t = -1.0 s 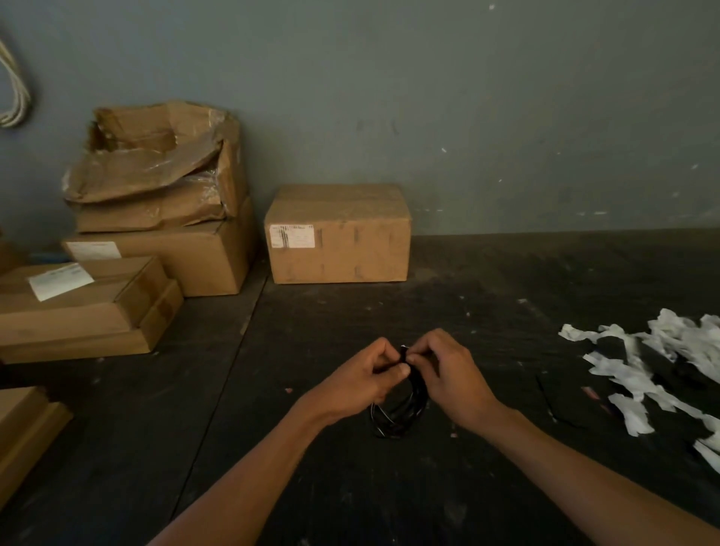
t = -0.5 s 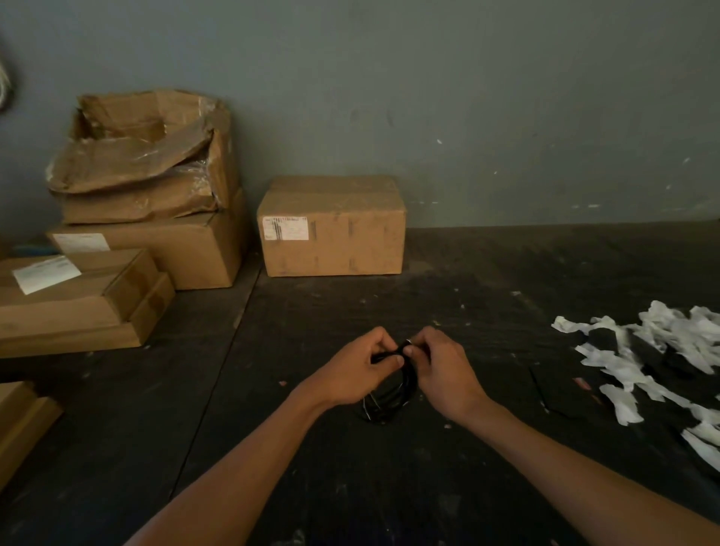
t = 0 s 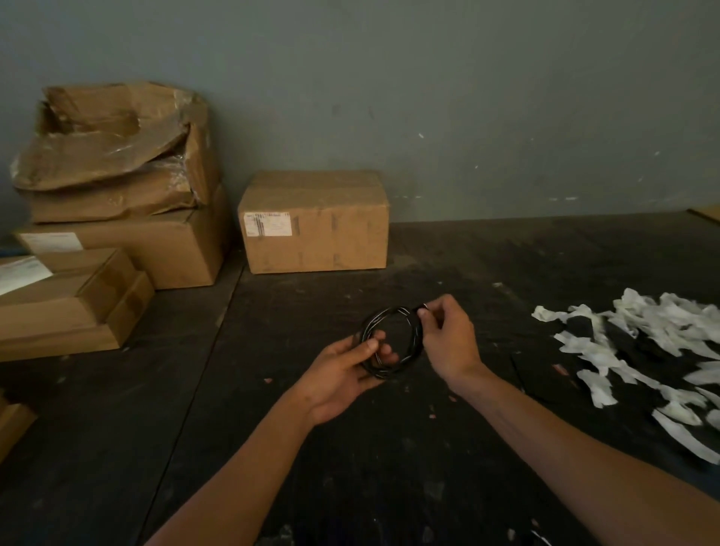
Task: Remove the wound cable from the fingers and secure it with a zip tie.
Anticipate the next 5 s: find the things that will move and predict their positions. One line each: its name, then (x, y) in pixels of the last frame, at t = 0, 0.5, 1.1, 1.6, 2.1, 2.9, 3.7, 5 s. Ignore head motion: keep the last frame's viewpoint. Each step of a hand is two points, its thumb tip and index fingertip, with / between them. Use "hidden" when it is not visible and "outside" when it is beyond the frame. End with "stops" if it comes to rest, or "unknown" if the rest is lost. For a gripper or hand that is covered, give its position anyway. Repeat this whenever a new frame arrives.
coiled black cable: (391, 341) (394, 350) (403, 384) (391, 396) (377, 394) (346, 298) (339, 296) (372, 305)
small black zip tie: hidden outside outside (495, 505) (431, 400) (346, 264) (350, 281) hidden
left hand: (376, 347)/(387, 337) (371, 328)/(383, 321) (398, 351)/(410, 346) (389, 371)/(411, 364) (399, 366)/(410, 369) (340, 264)/(358, 275) (328, 264)/(344, 274) (364, 295)/(373, 276)
right hand: (420, 311)/(418, 311) (433, 357)/(428, 349) (531, 537)/(550, 534) (498, 515)/(488, 495) (435, 397)/(430, 388) (359, 274)/(348, 260) (362, 291)/(358, 288) (362, 305)/(359, 307)

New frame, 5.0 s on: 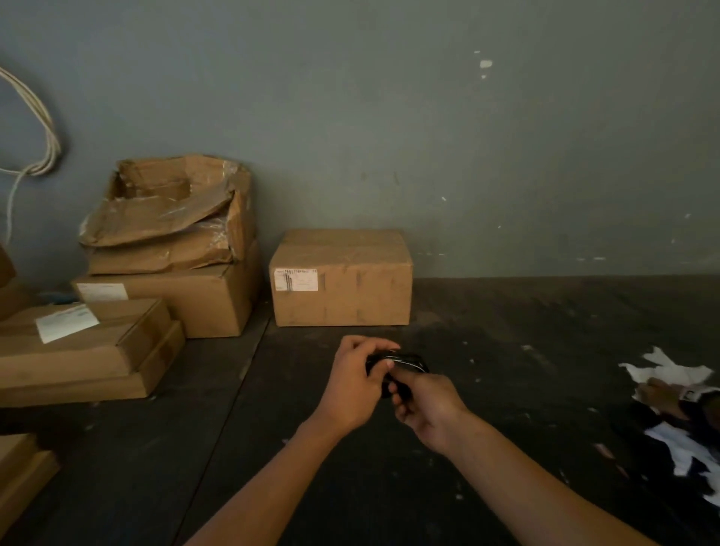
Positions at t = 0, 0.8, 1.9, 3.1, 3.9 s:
coiled black cable: (396, 371) (383, 393) (381, 420) (406, 403) (393, 458)
small black zip tie: hidden (386, 371) (393, 390) hidden hidden
left hand: (388, 361)/(398, 342) (381, 370)/(368, 351) (391, 403)/(383, 373) (379, 412)/(382, 393) (365, 455)/(368, 444)
right hand: (386, 370)/(383, 372) (394, 377)/(389, 367) (397, 393)/(400, 387) (440, 403)/(430, 390) (422, 459)/(418, 442)

